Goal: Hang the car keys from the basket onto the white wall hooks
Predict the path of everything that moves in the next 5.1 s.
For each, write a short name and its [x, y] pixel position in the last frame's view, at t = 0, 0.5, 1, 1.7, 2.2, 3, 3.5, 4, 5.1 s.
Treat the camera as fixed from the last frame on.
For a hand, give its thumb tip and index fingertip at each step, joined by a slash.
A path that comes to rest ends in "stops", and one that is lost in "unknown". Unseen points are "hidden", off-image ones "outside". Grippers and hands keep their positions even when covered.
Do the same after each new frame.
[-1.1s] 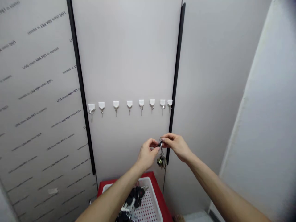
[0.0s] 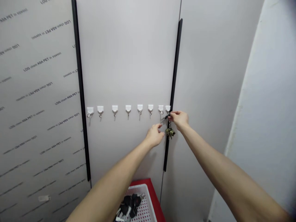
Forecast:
black car key: hidden hidden [132, 206] [135, 189] [150, 151] [159, 124] stops
black car key: hidden hidden hidden hidden hidden hidden [125, 202] [127, 199] [138, 156]
left hand: [163, 133]/[162, 125] [131, 181]/[134, 175] [126, 211]/[130, 210] [134, 182]/[136, 185] [149, 146]/[149, 145] [153, 142]/[152, 133] [121, 205]/[125, 198] [127, 202]/[131, 191] [140, 159]/[144, 153]
right hand: [170, 115]/[171, 114] [148, 176]/[145, 175] [135, 209]/[132, 210] [140, 182]/[137, 182] [152, 144]/[152, 146] [166, 121]/[165, 119] [130, 204]/[126, 199] [132, 193]/[128, 193] [142, 153]/[141, 157]

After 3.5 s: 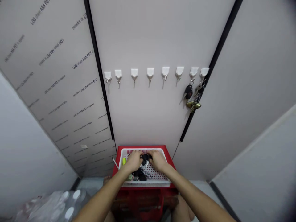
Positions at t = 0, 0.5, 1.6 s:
black car key: [145, 158] [148, 156] [162, 123]
left hand: [142, 160]/[145, 156] [148, 158]/[151, 151] [164, 126]/[168, 122]
right hand: [150, 160]/[146, 156] [152, 153]/[148, 153] [167, 120]/[165, 124]

